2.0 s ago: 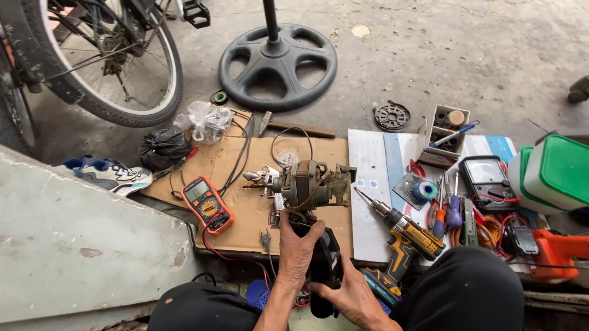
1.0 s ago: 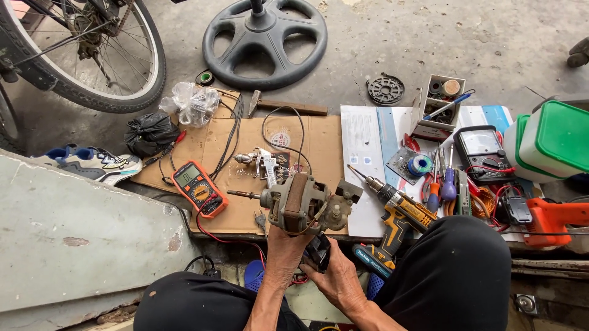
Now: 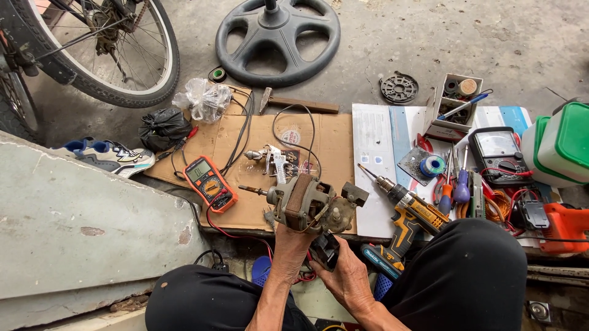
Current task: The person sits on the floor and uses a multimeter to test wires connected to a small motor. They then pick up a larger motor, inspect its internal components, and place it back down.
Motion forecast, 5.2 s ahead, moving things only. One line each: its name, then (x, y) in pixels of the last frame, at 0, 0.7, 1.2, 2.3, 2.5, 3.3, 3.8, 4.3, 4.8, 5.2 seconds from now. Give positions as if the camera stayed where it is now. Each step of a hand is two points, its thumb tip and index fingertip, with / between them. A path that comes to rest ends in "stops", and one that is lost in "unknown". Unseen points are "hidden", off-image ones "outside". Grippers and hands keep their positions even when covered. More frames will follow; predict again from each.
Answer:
fan motor with black neck housing: (306, 208) (306, 205) (294, 210) (305, 205) (313, 192) (313, 190) (317, 187) (324, 171) (326, 178) (332, 184)
left hand: (328, 218)/(312, 186) (325, 219)/(314, 191) (319, 218)/(307, 185) (320, 216)/(307, 183) (317, 217)/(306, 202) (313, 217)/(301, 209) (317, 217)/(302, 205) (324, 196)/(309, 188) (324, 204)/(308, 190) (327, 211)/(314, 196)
right hand: (313, 265)/(333, 237) (311, 267)/(332, 237) (314, 262)/(330, 235) (309, 270)/(327, 237) (307, 273)/(322, 246) (306, 270)/(318, 240) (305, 274)/(313, 249) (310, 249)/(314, 244) (310, 252)/(311, 240) (314, 260)/(318, 251)

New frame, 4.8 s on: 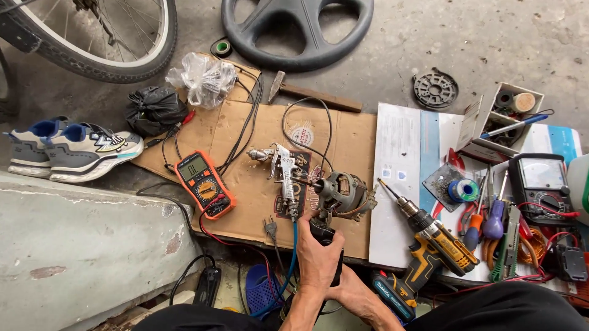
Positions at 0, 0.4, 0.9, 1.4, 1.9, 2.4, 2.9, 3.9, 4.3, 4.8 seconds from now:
fan motor with black neck housing: (341, 200) (346, 206) (350, 215) (353, 219) (339, 213) stops
left hand: (336, 234)/(318, 212) (338, 241)/(324, 220) (342, 246)/(329, 228) (345, 247)/(331, 231) (337, 243)/(315, 231) (337, 239)/(314, 232) (339, 240)/(317, 231) stops
right hand: (314, 290)/(314, 267) (317, 293)/(321, 277) (383, 232)/(379, 229) (376, 231)/(375, 218) (360, 230)/(361, 217) (348, 230)/(347, 213) (349, 231)/(349, 214) (355, 230)/(350, 219) (360, 230)/(348, 211) (361, 228)/(347, 214)

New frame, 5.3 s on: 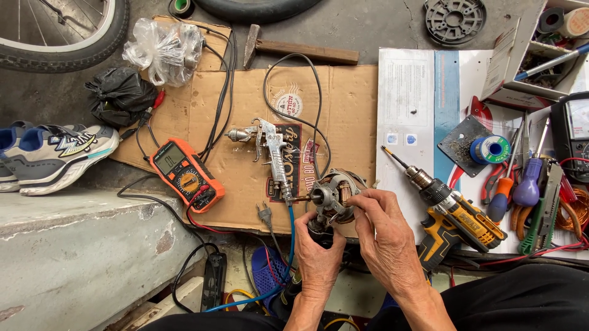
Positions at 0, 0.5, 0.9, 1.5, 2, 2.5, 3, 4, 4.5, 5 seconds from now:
fan motor with black neck housing: (336, 198) (337, 198) (337, 197) (338, 198) (338, 197) (338, 198) (338, 197) (354, 212) (359, 218) (334, 200)
left hand: (338, 227)/(317, 215) (338, 228)/(318, 215) (338, 228)/(318, 215) (338, 228)/(318, 215) (338, 229)/(318, 215) (337, 229)/(318, 216) (338, 228)/(318, 216) (352, 235)/(332, 222) (357, 240)/(336, 227) (337, 230)/(315, 214)
right hand: (358, 213)/(351, 200) (361, 208)/(356, 187) (357, 209)/(350, 184) (357, 208)/(350, 183) (358, 208)/(352, 188) (357, 208)/(344, 187) (357, 209)/(356, 185) (378, 215)/(376, 224) (386, 217)/(386, 228) (380, 246)/(379, 234)

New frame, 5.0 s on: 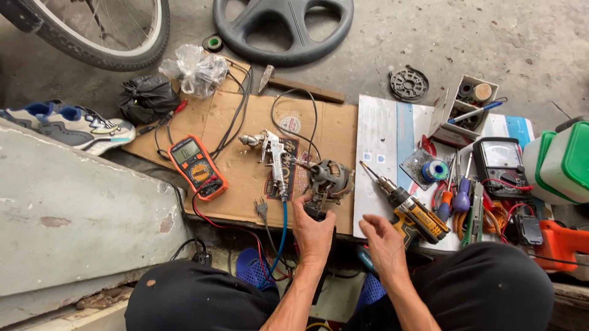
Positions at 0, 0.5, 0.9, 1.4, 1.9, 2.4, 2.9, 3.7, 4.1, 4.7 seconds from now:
fan motor with black neck housing: (329, 183) (329, 149) stops
left hand: (329, 211)/(312, 198) (331, 171)/(316, 164) (334, 169)/(302, 162) (324, 154)/(313, 141) (303, 170)/(302, 147) (280, 159)/(282, 159) (296, 161)/(288, 178) (283, 182)/(279, 190) (280, 183)/(276, 186) (275, 177)/(278, 174)
right hand: (363, 220)/(361, 217) (355, 223)/(353, 219) (355, 224)/(355, 218) (466, 187)/(462, 200) (417, 206)/(417, 176) (380, 192)/(378, 175) (373, 193)/(375, 183) (389, 195)/(387, 173) stops

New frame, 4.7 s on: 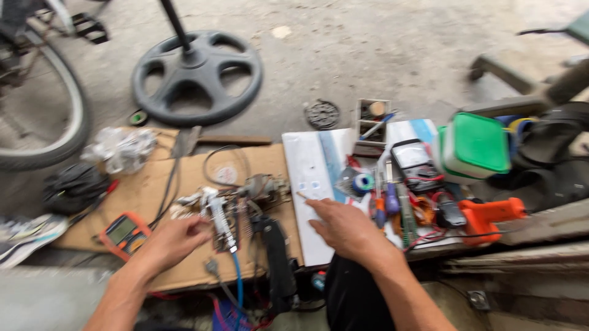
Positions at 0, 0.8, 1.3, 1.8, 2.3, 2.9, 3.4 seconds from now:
left hand: (206, 234)/(212, 228) (191, 200)/(196, 218) (193, 206)/(190, 228) (196, 219)/(196, 219) (198, 223)/(197, 222) (190, 202)/(191, 215) (256, 187)/(257, 181)
right hand: (311, 221)/(306, 201) (314, 215)/(314, 182) (313, 215)/(313, 195) (315, 216)/(311, 191) (315, 216)/(311, 190) (315, 214)/(311, 189) (295, 193)/(298, 184)

